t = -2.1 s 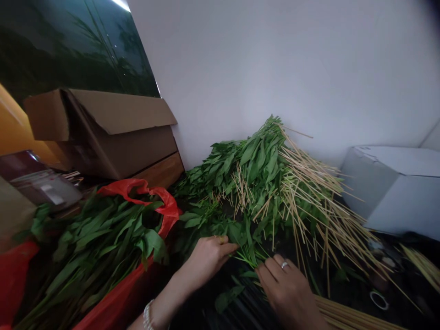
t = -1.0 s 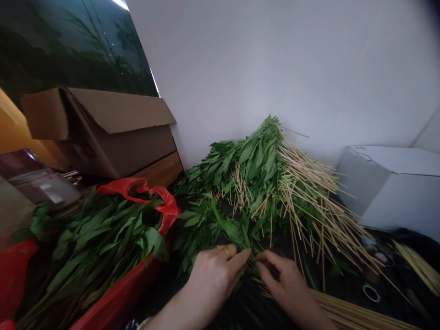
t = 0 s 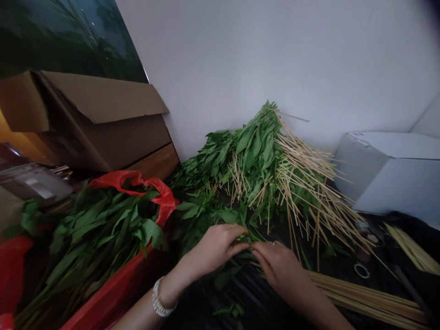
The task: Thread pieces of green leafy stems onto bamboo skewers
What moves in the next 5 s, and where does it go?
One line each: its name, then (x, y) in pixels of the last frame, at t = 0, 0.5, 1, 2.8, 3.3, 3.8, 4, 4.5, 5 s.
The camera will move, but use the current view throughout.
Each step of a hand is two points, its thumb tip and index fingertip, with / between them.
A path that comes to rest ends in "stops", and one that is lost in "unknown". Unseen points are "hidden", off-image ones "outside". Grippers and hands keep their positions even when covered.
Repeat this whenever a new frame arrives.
leafy green stem: (245, 241) (221, 245) (197, 206) hidden hidden hidden hidden hidden hidden
leafy green stem: hidden hidden hidden hidden hidden (239, 260) (239, 260) (249, 230) (246, 227)
bunch of leaf scraps: (230, 312) (230, 312) (230, 312) outside outside outside hidden hidden hidden
left hand: (248, 243)/(249, 240) (229, 225)/(228, 234) (195, 179)/(197, 180) outside/(160, 325) (198, 300)/(206, 285) (226, 258)/(232, 258) (234, 223)/(237, 227) (253, 232)/(254, 233) (225, 210)/(227, 206)
right hand: (257, 252)/(252, 258) (255, 253)/(252, 269) (284, 274)/(276, 284) outside unknown

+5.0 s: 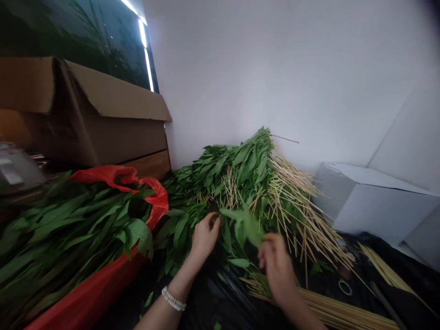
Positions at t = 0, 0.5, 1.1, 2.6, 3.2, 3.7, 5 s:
leafy green stem: (247, 226) (227, 235) (237, 245) (239, 245) (246, 254) (239, 248) (247, 252)
left hand: (219, 219)/(220, 215) (176, 209)/(174, 205) (225, 241)/(233, 237) (256, 316)/(266, 308) (235, 250)/(231, 251) (212, 205)/(217, 213) (224, 201)/(226, 210)
right hand: (266, 245)/(261, 242) (261, 258)/(254, 250) (261, 266)/(249, 258) (260, 253)/(253, 248) (254, 258)/(248, 253) (254, 251)/(250, 263) (262, 248)/(254, 249)

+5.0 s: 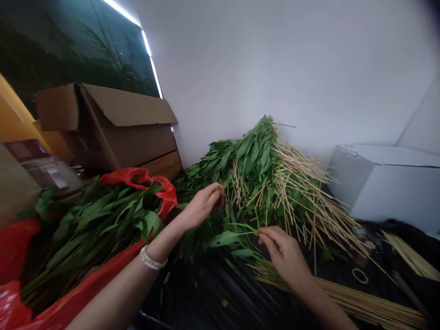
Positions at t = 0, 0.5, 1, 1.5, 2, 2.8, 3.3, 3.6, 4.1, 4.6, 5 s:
leafy green stem: (237, 235) (248, 239) (237, 238) (253, 238) (213, 219) hidden hidden hidden hidden hidden hidden
branched green stem with long leaves: hidden hidden hidden hidden hidden (244, 216) (233, 220) (231, 219) (243, 222) (243, 229) (244, 232)
left hand: (221, 192)/(225, 200) (244, 242)/(244, 241) (223, 200)/(229, 208) (252, 240)/(250, 244) (214, 195)/(219, 199) (209, 196)/(208, 190) (205, 202)/(209, 203) (205, 217)/(208, 219) (213, 206)/(216, 204) (224, 214)/(225, 210) (227, 219)/(228, 213)
right hand: (262, 234)/(255, 235) (257, 241)/(251, 242) (256, 242)/(247, 239) (260, 242)/(255, 251) (261, 253)/(258, 249) (260, 238)/(254, 239) (261, 234)/(255, 231) (261, 234)/(255, 231) (258, 236)/(255, 240) (259, 241)/(254, 244) (258, 248)/(255, 253)

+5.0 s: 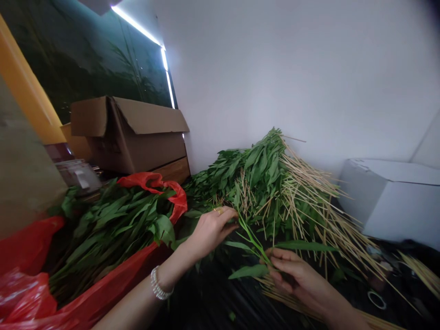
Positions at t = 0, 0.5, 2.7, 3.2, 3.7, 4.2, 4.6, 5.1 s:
branched green stem with long leaves: (254, 241) (258, 242) (255, 241) (254, 244) (257, 255) (259, 248) (258, 257) (256, 252)
left hand: (237, 226)/(238, 221) (240, 231)/(243, 235) (248, 297)/(261, 293) (232, 231)/(236, 227) (241, 246)/(241, 246) (220, 206)/(221, 213) (245, 255)/(246, 252) (226, 216)/(229, 222)
right hand: (268, 258)/(265, 264) (277, 252)/(275, 259) (274, 254)/(274, 259) (273, 255)/(271, 262) (267, 258)/(268, 269) (269, 251)/(269, 263) (264, 256)/(262, 270) (264, 251)/(262, 264)

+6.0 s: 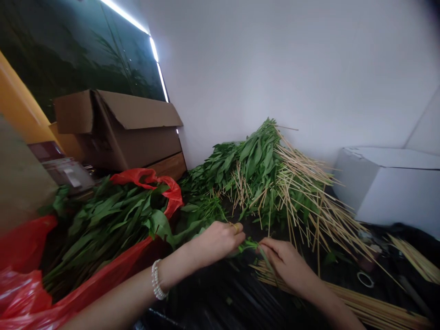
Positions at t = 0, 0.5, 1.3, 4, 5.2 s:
branched green stem with long leaves: (250, 245) (249, 233) (249, 243) (239, 240) (241, 243)
left hand: (237, 243)/(237, 244) (231, 216)/(234, 218) (244, 245)/(244, 239) (251, 298)/(268, 282) (207, 197)/(227, 201)
right hand: (258, 246)/(261, 260) (260, 239)/(259, 253) (257, 248)/(252, 246) (261, 253)/(251, 256) (254, 252)/(250, 258)

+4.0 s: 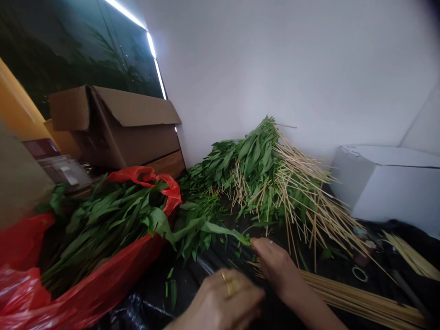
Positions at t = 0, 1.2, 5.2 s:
left hand: (249, 293)/(265, 278) (206, 195)/(226, 199) (126, 275)/(125, 258)

